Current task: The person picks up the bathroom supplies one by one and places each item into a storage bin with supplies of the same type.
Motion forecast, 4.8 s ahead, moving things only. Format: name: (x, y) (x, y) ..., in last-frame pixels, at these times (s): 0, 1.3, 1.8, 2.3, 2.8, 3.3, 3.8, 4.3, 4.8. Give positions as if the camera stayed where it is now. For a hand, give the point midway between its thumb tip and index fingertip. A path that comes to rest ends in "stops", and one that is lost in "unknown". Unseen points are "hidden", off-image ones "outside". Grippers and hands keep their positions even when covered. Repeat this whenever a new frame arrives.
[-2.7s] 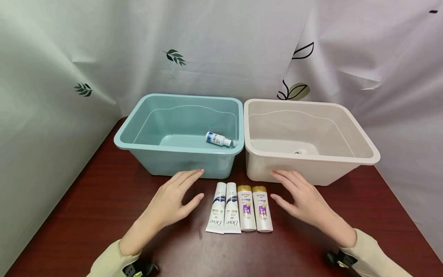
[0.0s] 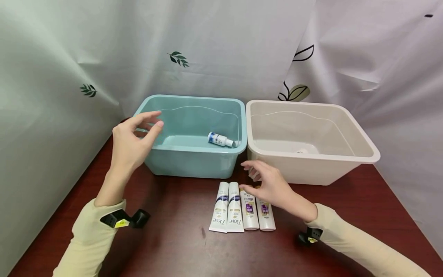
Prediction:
left hand: (155, 117) (137, 98) (136, 96) (131, 97) (133, 102) (134, 102) (134, 103) (135, 101) (138, 102)
right hand: (238, 178) (231, 187) (229, 190) (225, 192) (221, 194) (218, 195) (216, 196) (212, 197) (212, 197)

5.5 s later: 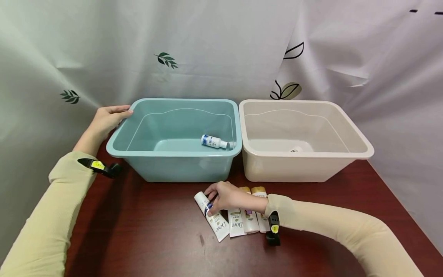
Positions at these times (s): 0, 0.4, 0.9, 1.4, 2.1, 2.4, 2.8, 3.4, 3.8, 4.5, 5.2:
white Dove tube: (212, 216) (211, 217) (208, 218) (207, 219) (205, 216) stops
right hand: (203, 208) (201, 209) (198, 214) (196, 214) (193, 211) (194, 212) (194, 212) (192, 211) (192, 211) (192, 209) (192, 207)

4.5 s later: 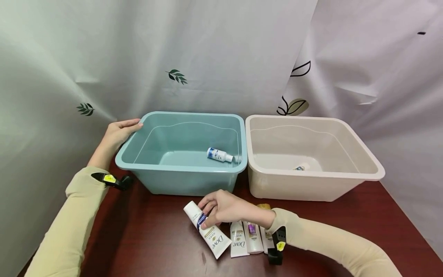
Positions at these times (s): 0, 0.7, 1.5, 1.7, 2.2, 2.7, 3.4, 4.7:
white Dove tube: (207, 229) (207, 228) (206, 221) (206, 219) (207, 212) (206, 207) (207, 200) (201, 181)
right hand: (196, 222) (196, 220) (194, 214) (195, 211) (195, 203) (194, 198) (193, 192) (187, 172)

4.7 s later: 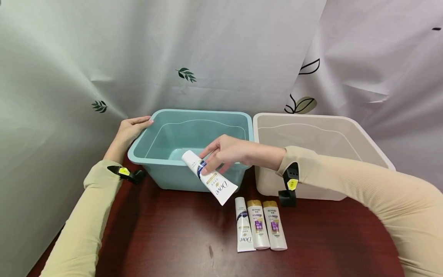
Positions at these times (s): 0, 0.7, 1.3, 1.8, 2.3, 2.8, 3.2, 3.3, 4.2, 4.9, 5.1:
white Dove tube: (209, 177) (209, 168) (207, 162) (206, 156) (205, 151) (202, 148) (199, 146) (198, 145) (197, 138) stops
right hand: (196, 168) (196, 160) (195, 154) (194, 148) (193, 144) (190, 141) (187, 138) (187, 137) (186, 131) stops

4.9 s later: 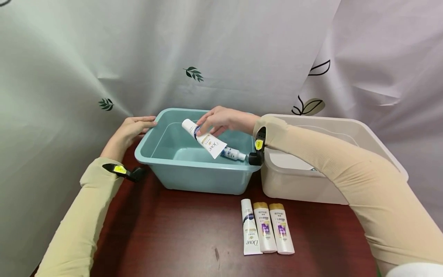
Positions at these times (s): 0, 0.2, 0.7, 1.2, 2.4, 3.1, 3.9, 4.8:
white Dove tube: (204, 138) (203, 139) (203, 138) (204, 139) (200, 143) (204, 144) (205, 147) (205, 150)
right hand: (192, 131) (191, 131) (191, 131) (193, 132) (189, 137) (193, 138) (195, 142) (196, 147)

